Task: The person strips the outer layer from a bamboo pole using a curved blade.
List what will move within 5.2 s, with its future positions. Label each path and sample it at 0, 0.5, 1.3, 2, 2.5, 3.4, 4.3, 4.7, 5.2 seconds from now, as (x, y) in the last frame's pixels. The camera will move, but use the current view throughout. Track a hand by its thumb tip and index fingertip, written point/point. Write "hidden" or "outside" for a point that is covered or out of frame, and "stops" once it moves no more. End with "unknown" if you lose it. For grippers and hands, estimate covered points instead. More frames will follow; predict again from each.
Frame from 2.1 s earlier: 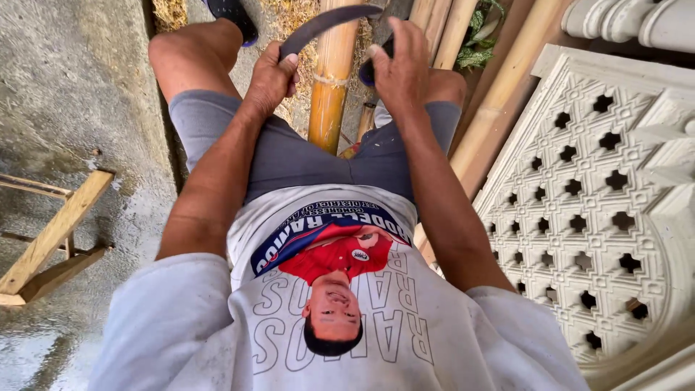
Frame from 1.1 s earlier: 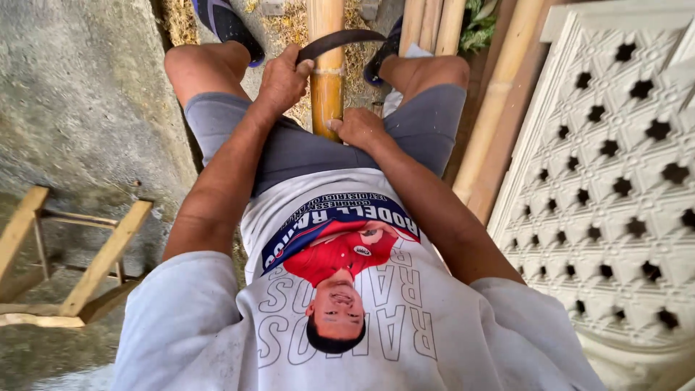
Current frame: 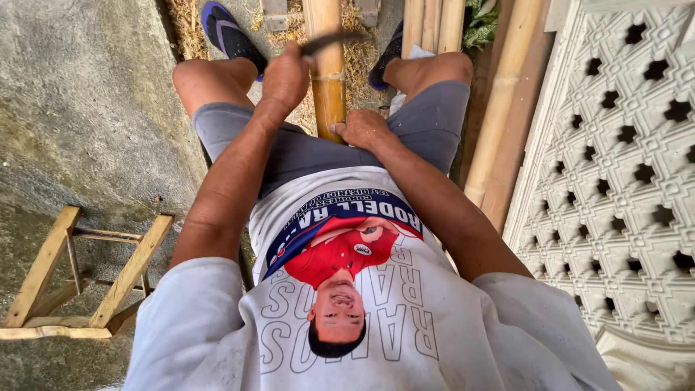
curved blade knife: (320, 42) (318, 36) (328, 61) (328, 62) (323, 63) (320, 57) (318, 49) (321, 55) (310, 39)
left hand: (310, 56)/(298, 55) (312, 67)/(304, 67) (311, 67)/(300, 68) (310, 69)/(303, 69) (305, 70)/(297, 70) (306, 73)/(301, 78) (305, 68)/(301, 73) (308, 70)/(303, 76) (300, 66)/(295, 73)

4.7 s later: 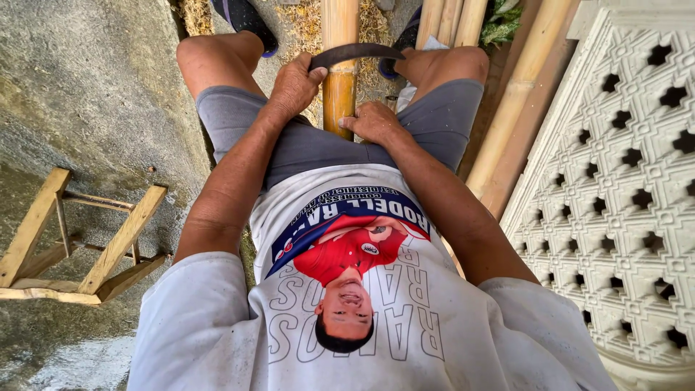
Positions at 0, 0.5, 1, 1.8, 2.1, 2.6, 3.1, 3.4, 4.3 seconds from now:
curved blade knife: (339, 52) (329, 35) (326, 39) (337, 62) (343, 58) (344, 69) (346, 61) (340, 59) (335, 49)
thick partly stripped bamboo pole: (340, 68) (338, 70) (338, 70) (338, 58) (339, 53) (337, 56) (336, 55) outside outside
left hand: (325, 67)/(318, 72) (317, 62)/(310, 68) (315, 61)/(307, 65) (323, 75)/(313, 72) (322, 65)/(313, 63) (326, 71)/(315, 68) (326, 60)/(317, 61) (325, 66)/(315, 66) (319, 48)/(307, 52)
right hand: (340, 123)/(357, 125) (337, 124)/(358, 129) (338, 123)/(357, 127) (340, 120)/(359, 123) (340, 116)/(359, 120) (339, 117)/(358, 118) (337, 115)/(358, 117) (355, 90)/(362, 86) (374, 44)/(383, 43)

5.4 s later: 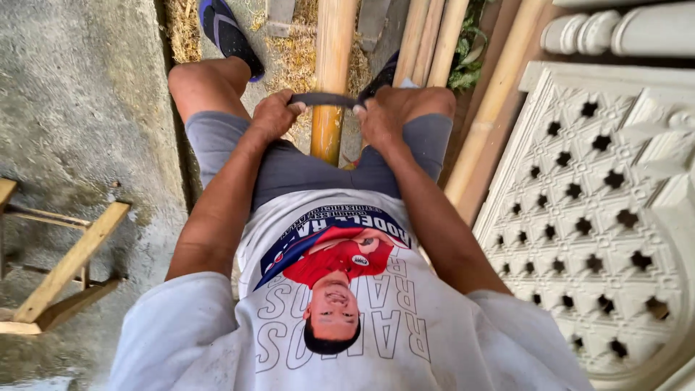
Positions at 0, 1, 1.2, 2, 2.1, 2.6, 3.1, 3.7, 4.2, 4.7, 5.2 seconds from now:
curved blade knife: (319, 99) (236, 62) (228, 43) (243, 41) (244, 44) (257, 46) (279, 34) (289, 39) (288, 32) (287, 33) (319, 41)
thick partly stripped bamboo pole: (331, 78) (331, 78) (331, 78) (331, 78) (331, 78) (349, 49) (344, 43) (338, 49) (337, 50) (335, 74) (338, 81)
left hand: (303, 104)/(297, 106) (228, 109)/(237, 119) (222, 82)/(237, 92) (237, 69)/(248, 80) (239, 75)/(248, 88) (250, 86)/(255, 98) (277, 89)/(274, 96) (287, 78)/(288, 85) (290, 71)/(290, 76) (284, 72)/(283, 81) (299, 58)/(291, 65)
right hand: (357, 108)/(365, 110) (320, 85)/(337, 45) (332, 21)/outside unknown

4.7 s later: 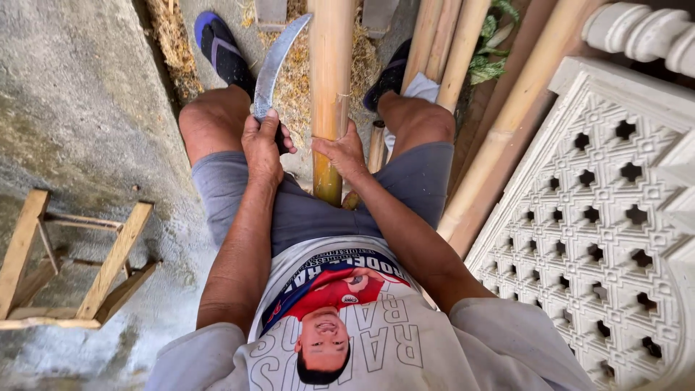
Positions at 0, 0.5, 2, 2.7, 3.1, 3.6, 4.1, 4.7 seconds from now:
curved blade knife: (270, 67) (306, 76) (308, 128) (311, 89) (314, 87) (319, 124) (321, 118) (316, 123)
thick partly stripped bamboo pole: (330, 100) (338, 130) stops
left hand: (272, 112)/(274, 121) (285, 101)/(279, 105) (292, 132)/(286, 135) (291, 113)/(280, 115) (293, 118)/(280, 120) (302, 136)/(290, 134) (301, 136)/(288, 134) (298, 132)/(284, 130)
right hand: (315, 139)/(338, 114) (356, 67)/(360, 57) (364, 120)/(366, 122) (367, 93)/(370, 93) (366, 92)/(370, 95) (367, 107)/(367, 106) (362, 110)/(366, 110) (365, 115)/(367, 116)

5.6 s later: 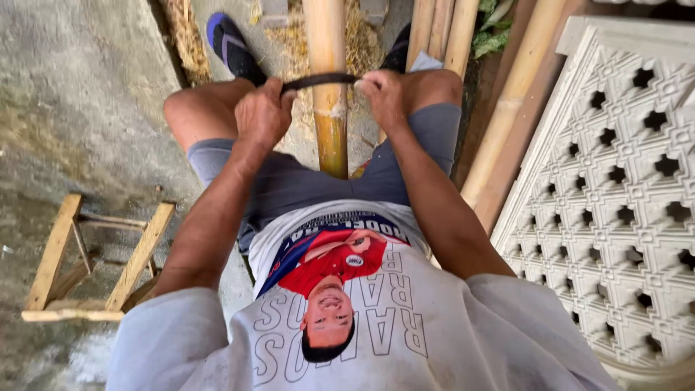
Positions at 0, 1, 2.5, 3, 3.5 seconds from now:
curved blade knife: (313, 79) (310, 100) (316, 103) (301, 66) (304, 46)
left hand: (295, 96)/(280, 101) (291, 109)/(279, 112) (296, 111)/(284, 113) (285, 86)/(271, 89) (281, 71)/(273, 78)
right hand: (361, 89)/(362, 94) (362, 97)/(365, 97) (362, 99)/(363, 98) (364, 59)/(363, 58) (368, 51)/(368, 48)

